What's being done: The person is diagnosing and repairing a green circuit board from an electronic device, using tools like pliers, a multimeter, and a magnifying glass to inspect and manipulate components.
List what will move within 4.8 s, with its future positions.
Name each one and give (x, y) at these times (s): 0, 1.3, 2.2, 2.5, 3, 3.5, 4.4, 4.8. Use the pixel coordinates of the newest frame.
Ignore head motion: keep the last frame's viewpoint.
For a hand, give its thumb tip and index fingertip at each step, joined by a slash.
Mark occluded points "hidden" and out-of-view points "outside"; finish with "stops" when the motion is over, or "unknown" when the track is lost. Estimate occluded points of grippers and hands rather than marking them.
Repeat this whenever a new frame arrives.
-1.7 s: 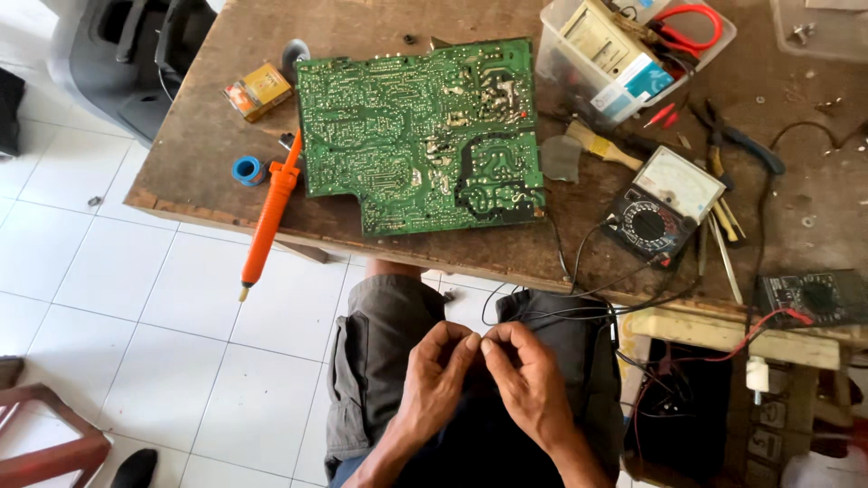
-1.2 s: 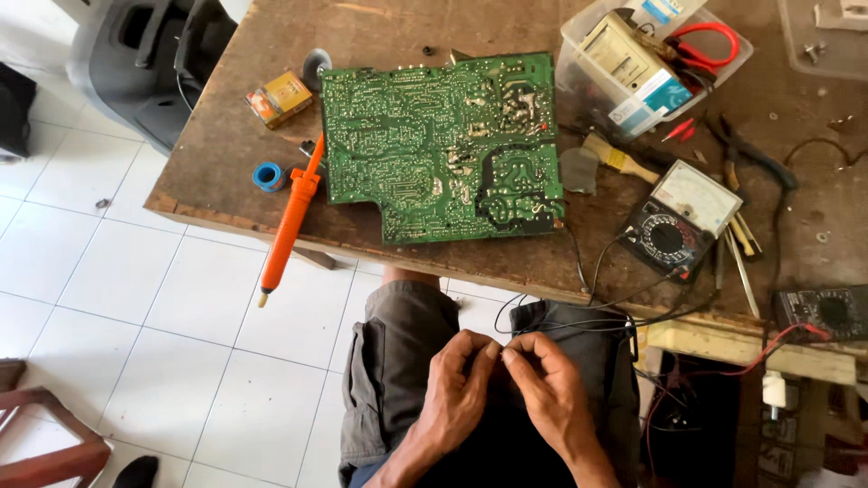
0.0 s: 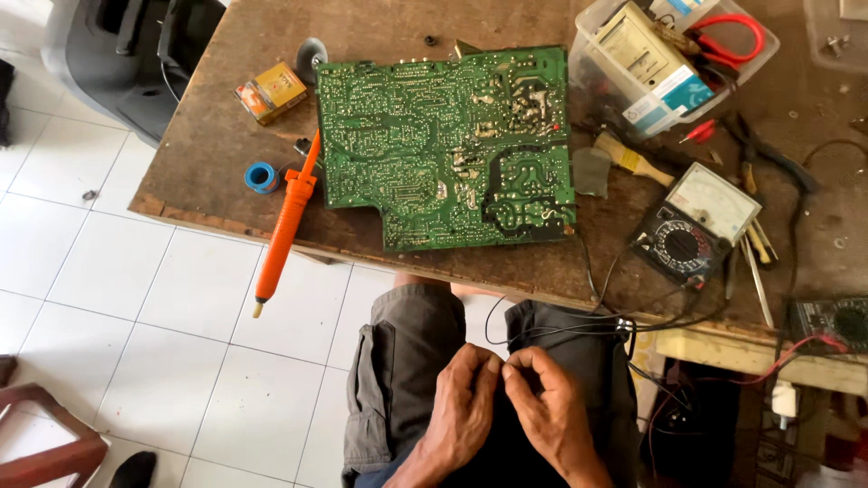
oval magnifying lens: (590, 172) (590, 172) (627, 167) (625, 200) (556, 242) stops
tiny electronic component: (503, 361) (531, 244) (528, 209) (536, 206) stops
left hand: (497, 362)/(494, 377) (527, 244)/(534, 241) (521, 216)/(518, 193) (531, 210)/(516, 173) stops
right hand: (509, 370)/(509, 376) (535, 250)/(532, 256) (599, 182)/(626, 174) (610, 230)/(611, 211) (546, 275)/(550, 264) stops

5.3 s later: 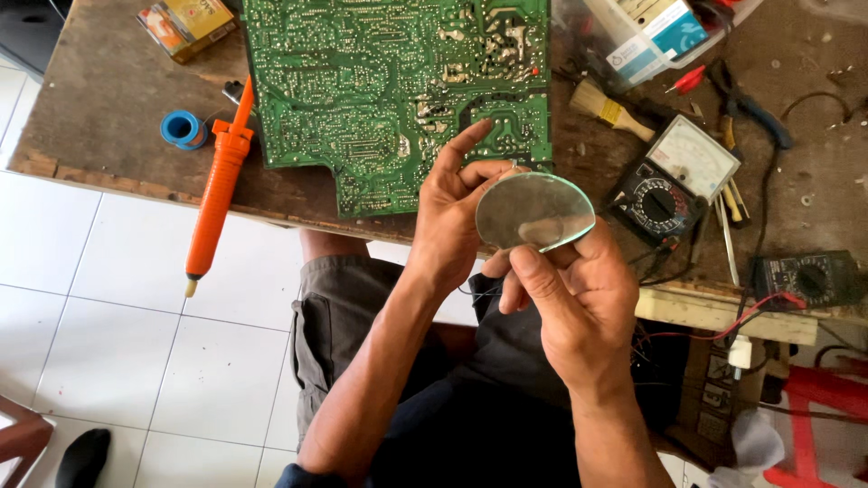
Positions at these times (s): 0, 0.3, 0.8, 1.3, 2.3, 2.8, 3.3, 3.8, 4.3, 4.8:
oval magnifying lens: (534, 211) (536, 213) (536, 213) (538, 215) (544, 212) (545, 213) (617, 139) (577, 111) (569, 115) (569, 115)
tiny electronic component: (517, 164) (517, 166) (519, 165) (518, 166) (515, 165) (515, 165) (468, 187) (466, 255) hidden hidden
left hand: (507, 173)/(488, 126) (506, 173)/(488, 127) (507, 175)/(489, 126) (511, 170)/(484, 121) (507, 169)/(476, 119) (507, 169)/(484, 123) (466, 202)/(462, 168) (458, 260)/(457, 247) (451, 237)/(446, 227) (486, 237)/(492, 234)
right hand: (519, 253)/(526, 240) (519, 253)/(527, 240) (521, 253)/(529, 239) (524, 256)/(531, 241) (528, 254)/(537, 240) (527, 254)/(538, 239) (606, 165)/(609, 154) (592, 126)/(603, 130) (589, 161)/(602, 134) (597, 155)/(594, 155)

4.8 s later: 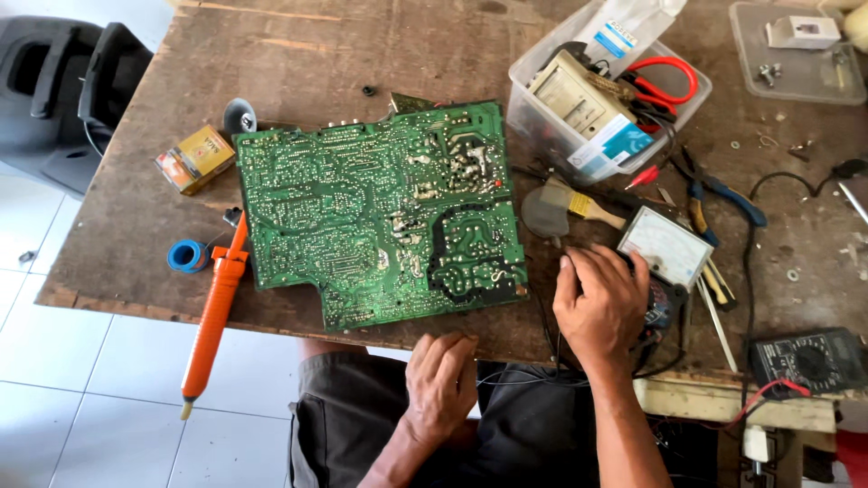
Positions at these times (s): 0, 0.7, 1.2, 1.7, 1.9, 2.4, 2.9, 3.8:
tiny electronic component: hidden hidden hidden (333, 188) (335, 189) hidden hidden (512, 317)
left hand: (468, 344)/(472, 340) (396, 309)/(411, 318) (322, 217)/(314, 219) (329, 193)/(325, 184) (338, 196)/(327, 180) (343, 193)/(335, 170) (344, 199)/(338, 175) (498, 328)/(486, 288)
right hand: (567, 258)/(565, 257) (564, 258)/(567, 250) (566, 256)/(567, 252) (562, 255)/(562, 252) (562, 254)/(561, 252) (566, 254)/(565, 254) (568, 255)/(569, 253) (537, 313)/(530, 309)

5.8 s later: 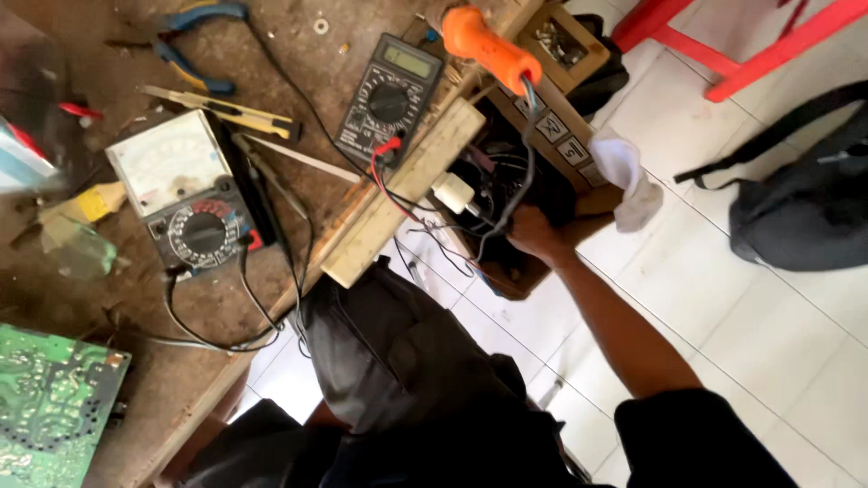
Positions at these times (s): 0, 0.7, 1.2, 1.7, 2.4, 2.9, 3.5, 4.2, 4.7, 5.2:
small power supply board with heatsinks: hidden hidden (514, 178) (480, 185) outside outside outside outside outside outside
right hand: (502, 223)/(503, 217) (505, 214)/(500, 185) (508, 207)/(524, 198) (509, 231)/(497, 175) outside outside outside outside outside outside

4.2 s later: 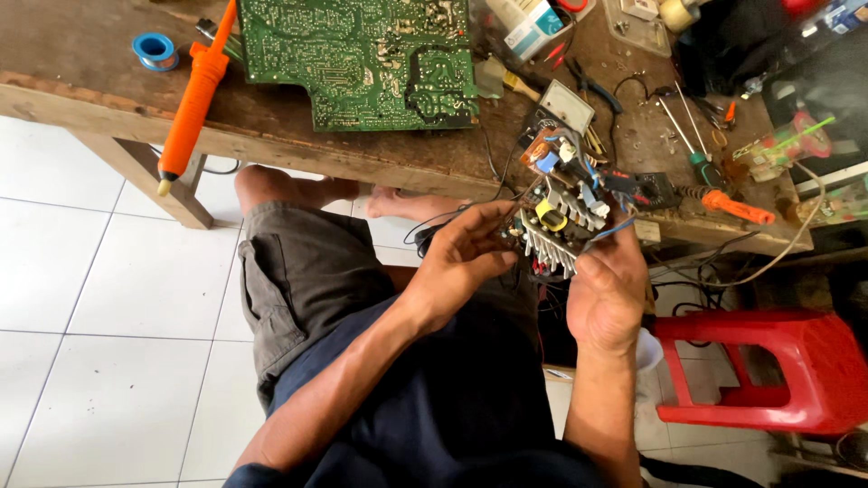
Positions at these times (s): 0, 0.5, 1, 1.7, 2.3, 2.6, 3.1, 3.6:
small power supply board with heatsinks: (563, 203) (564, 204) (572, 213) (549, 218) (545, 219) (540, 220) (545, 218) (533, 217)
left hand: (517, 260)/(515, 205) (515, 238)/(517, 197) (542, 225)/(538, 206) (528, 211)/(527, 206) (520, 209)/(526, 214) (515, 214)/(518, 219) (520, 219)/(518, 222) (513, 207)/(516, 214)
right hand: (571, 257)/(603, 186) (588, 259)/(598, 188) (603, 270)/(595, 198) (585, 269)/(580, 194) (569, 258)/(573, 187) (561, 259)/(567, 189) (579, 257)/(567, 198) (561, 259)/(568, 189)

